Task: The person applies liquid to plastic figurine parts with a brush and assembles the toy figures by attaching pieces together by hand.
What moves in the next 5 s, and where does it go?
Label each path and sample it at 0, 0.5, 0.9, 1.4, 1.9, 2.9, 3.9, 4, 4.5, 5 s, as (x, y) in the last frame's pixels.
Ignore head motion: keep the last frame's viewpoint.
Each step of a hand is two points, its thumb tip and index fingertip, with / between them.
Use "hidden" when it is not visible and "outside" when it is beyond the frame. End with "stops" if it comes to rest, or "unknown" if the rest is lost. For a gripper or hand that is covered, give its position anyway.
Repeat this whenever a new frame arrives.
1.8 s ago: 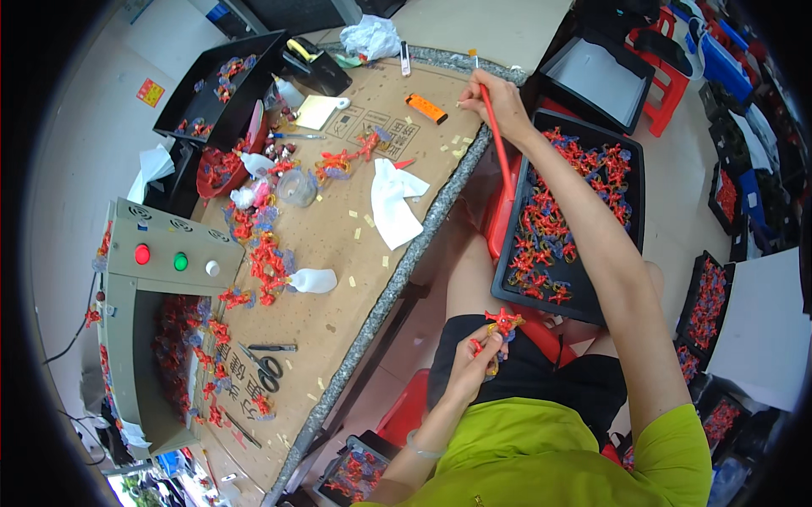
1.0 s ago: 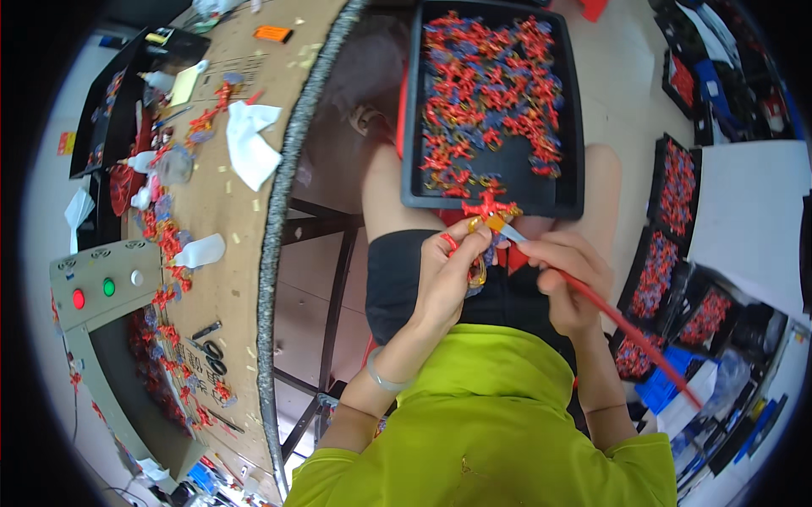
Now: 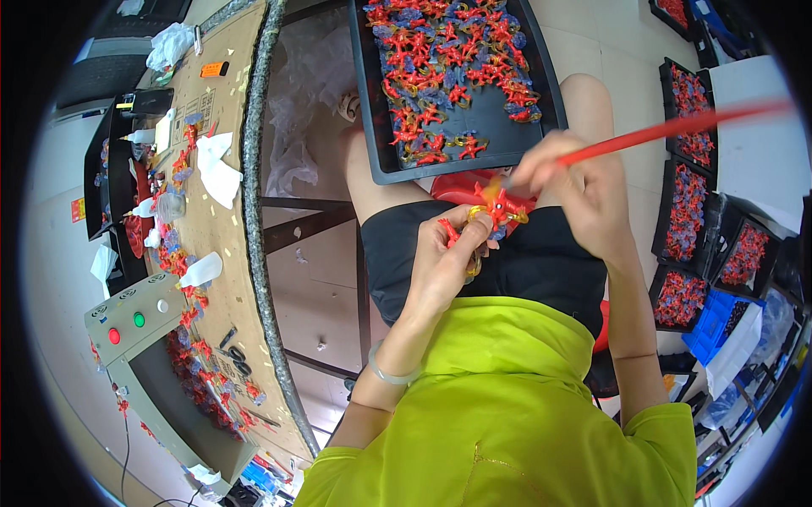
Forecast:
red-handled paintbrush: (634, 137) (583, 229) (596, 207) (588, 215) (586, 223) (567, 205) (642, 129) (632, 107) (563, 39) (556, 116)
red figurines with blue and amber bases: (492, 222) (484, 217) (489, 214) (482, 207) (479, 209) (453, 214) (373, 289) (355, 346) (437, 470) hidden
left hand: (484, 216)/(497, 225) (481, 207)/(500, 214) (457, 196)/(499, 202) (495, 219)/(487, 199) (500, 233)/(487, 208) (475, 229)/(454, 223) (384, 292)/(377, 299) (360, 347)/(359, 352) (433, 462)/(444, 465) (361, 367)/(345, 360)
right hand: (538, 165)/(531, 176) (515, 198)/(540, 202) (525, 180)/(561, 183) (527, 193)/(554, 187) (522, 185)/(554, 193) (498, 180)/(521, 176) (608, 118)/(586, 109) (609, 101)/(586, 97) (543, 36)/(525, 42) (508, 76)/(503, 76)

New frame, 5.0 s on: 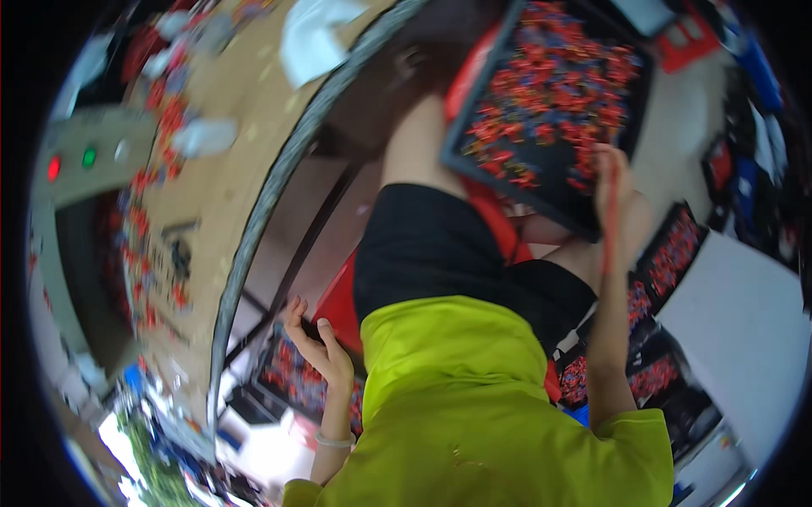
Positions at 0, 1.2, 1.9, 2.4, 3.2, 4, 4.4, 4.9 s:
red-handled paintbrush: (613, 209) (540, 194) (538, 205) (629, 279) (631, 268) (648, 334) (689, 279) (641, 287)
red figurine with blue and amber base: hidden hidden hidden hidden (589, 197) (564, 218) (571, 247) (574, 253)
red figurine with blue and amber base: hidden hidden hidden hidden (514, 215) (527, 265) (527, 284) (527, 290)
left hand: (319, 320)/(304, 305) (497, 182)/(504, 176) (539, 108)/(552, 122) (559, 178)/(560, 142) (528, 186)/(546, 186) (563, 249)/(560, 212) (567, 262)/(567, 239) (566, 260)/(564, 242)
right hand: (605, 155)/(598, 149) (553, 143)/(555, 143) (558, 157)/(567, 154) (631, 211)/(627, 189) (610, 192)/(628, 205) (597, 288)/(599, 264) (647, 262)/(638, 264) (596, 238)/(602, 241)

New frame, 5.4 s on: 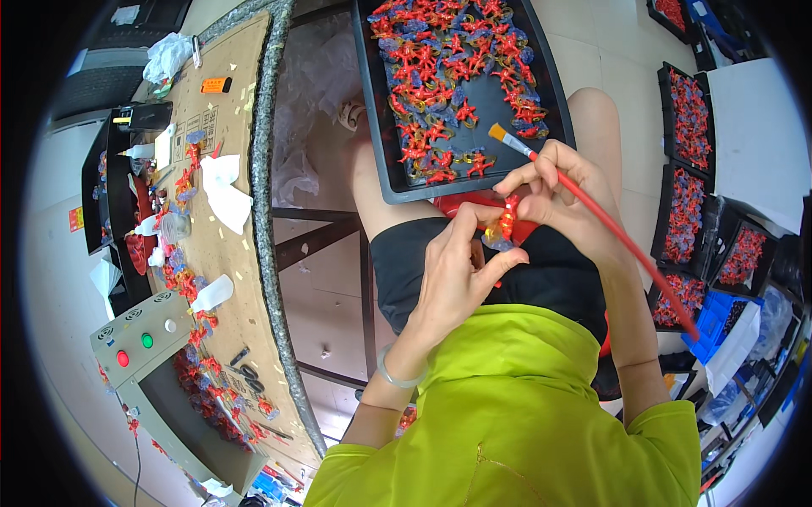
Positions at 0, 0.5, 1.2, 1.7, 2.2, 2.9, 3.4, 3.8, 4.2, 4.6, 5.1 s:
red-handled paintbrush: (603, 218) (587, 232) (595, 215) (647, 213) (597, 225) (589, 140) (536, 176) (582, 269) (550, 261) (553, 264) (554, 236)
red figurine with blue and amber base: (502, 226) (498, 214) (489, 213) (483, 211) (491, 208) (369, 397) hidden hidden hidden hidden hidden
red figurine with blue and amber base: (492, 281) (476, 281) (461, 276) (451, 273) (478, 275) (405, 319) (367, 340) (439, 254) (445, 253) stops
left hand: (524, 255)/(494, 221) (487, 230)/(490, 208) (472, 218)/(500, 223) (458, 220)/(496, 217) (495, 224)/(485, 206) (379, 399)/(372, 406) (359, 352)/(352, 314) (471, 279)/(411, 224) (474, 275)/(423, 221) (457, 285)/(420, 219) (456, 289)/(439, 218)
right hand: (518, 193)/(552, 186) (520, 201)/(555, 206) (537, 168)/(535, 161) (578, 200)/(561, 188) (538, 184)/(521, 174) (559, 149)/(532, 145) (501, 176)/(473, 183) (475, 289)/(469, 270) (476, 239)/(482, 231) (479, 237)/(507, 237) (508, 202)/(483, 184)

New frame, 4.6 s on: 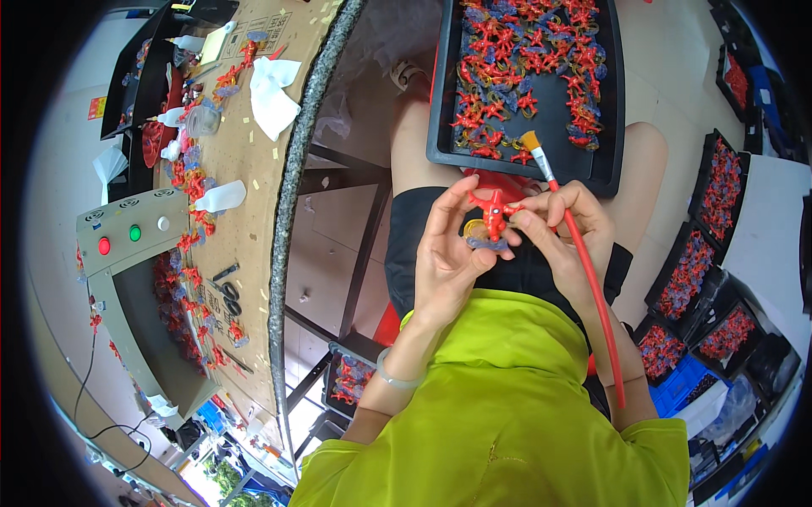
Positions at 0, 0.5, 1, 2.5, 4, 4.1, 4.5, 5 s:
red-handled paintbrush: (587, 260) (597, 234) (645, 274) (612, 235) outside (177, 14) (163, 84) outside
red figurine with blue and amber base: (491, 219) (491, 222) (470, 216) (499, 203) (357, 294) (350, 294) (299, 298) (356, 245)
red figurine with blue and amber base: (517, 150) (517, 150) (517, 150) (524, 185) (358, 239) (350, 239) (292, 244) (375, 159)
left hand: (496, 250)/(471, 179) (492, 254)/(489, 184) (496, 242)/(465, 186) (518, 205)/(516, 143) (351, 264)/(380, 223) (341, 261)/(360, 225) (276, 266)/(288, 215) (341, 184)/(405, 120)
right hand: (526, 213)/(552, 221) (564, 189)/(545, 165) (519, 259)/(521, 237) (560, 168)/(555, 162) (203, 72)/(211, 75) (177, 89)/(190, 88) (184, 110)/(194, 99) (394, 39)/(388, 65)

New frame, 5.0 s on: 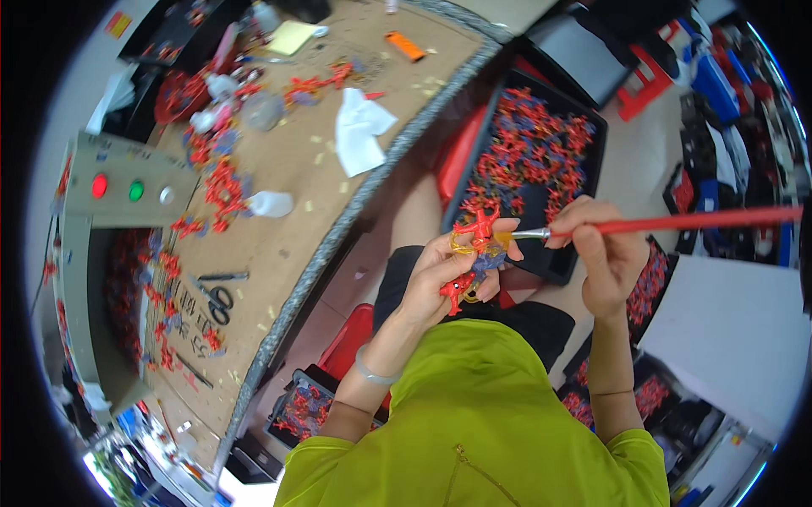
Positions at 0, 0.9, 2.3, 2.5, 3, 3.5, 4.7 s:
red-handled paintbrush: (647, 224) (687, 305) (682, 281) (675, 295) (661, 305) (664, 292) (622, 255)
red figurine with blue and amber base: (458, 292) (549, 305) (534, 289) (531, 288) (534, 285) (529, 287) (355, 329)
red figurine with blue and amber base: (482, 238) (578, 260) (561, 252) (554, 248) (558, 251) (554, 252) hidden
left hand: (473, 250)/(510, 222) (577, 269)/(582, 258) (566, 275)/(561, 258) (561, 272)/(554, 255) (555, 272)/(549, 239) (554, 273)/(546, 239) (315, 294)/(354, 303)
right hand: (583, 218)/(566, 219) (633, 273)/(633, 269) (638, 259)/(616, 251) (620, 280)/(606, 267) (608, 275)/(605, 263) (605, 269)/(601, 263) (588, 210)/(579, 197)

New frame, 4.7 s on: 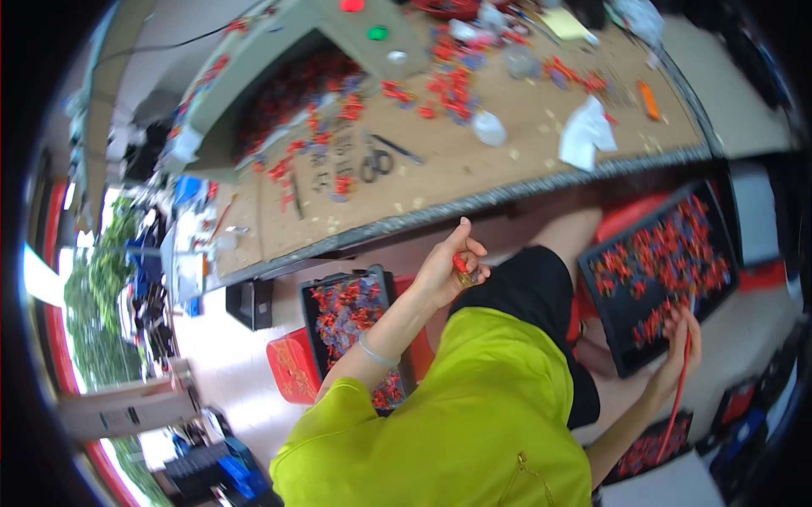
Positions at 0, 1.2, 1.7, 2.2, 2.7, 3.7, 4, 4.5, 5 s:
red-handled paintbrush: (683, 374) (690, 411) (666, 362) (672, 352) (661, 378) (679, 396) (652, 349) (644, 347) (643, 335)
red figurine with blue and amber base: (464, 269) (629, 312) (633, 317) (638, 340) (641, 318) (633, 316) (617, 298) (584, 312) (636, 294)
left hand: (455, 219)/(479, 249) (622, 324)/(637, 300) (627, 325)/(639, 298) (636, 330)/(647, 314) (635, 349)/(652, 288) (625, 343)/(645, 292) (611, 321)/(619, 279) (609, 292)/(597, 297) (643, 308)/(663, 284)
right hand: (686, 318)/(686, 304) (696, 388)/(656, 365) (649, 323)/(656, 320) (656, 332)/(664, 337) (647, 342)/(662, 342) (665, 354)/(663, 341) (672, 317)/(673, 313) (658, 316)/(665, 318) (664, 299)/(658, 308)

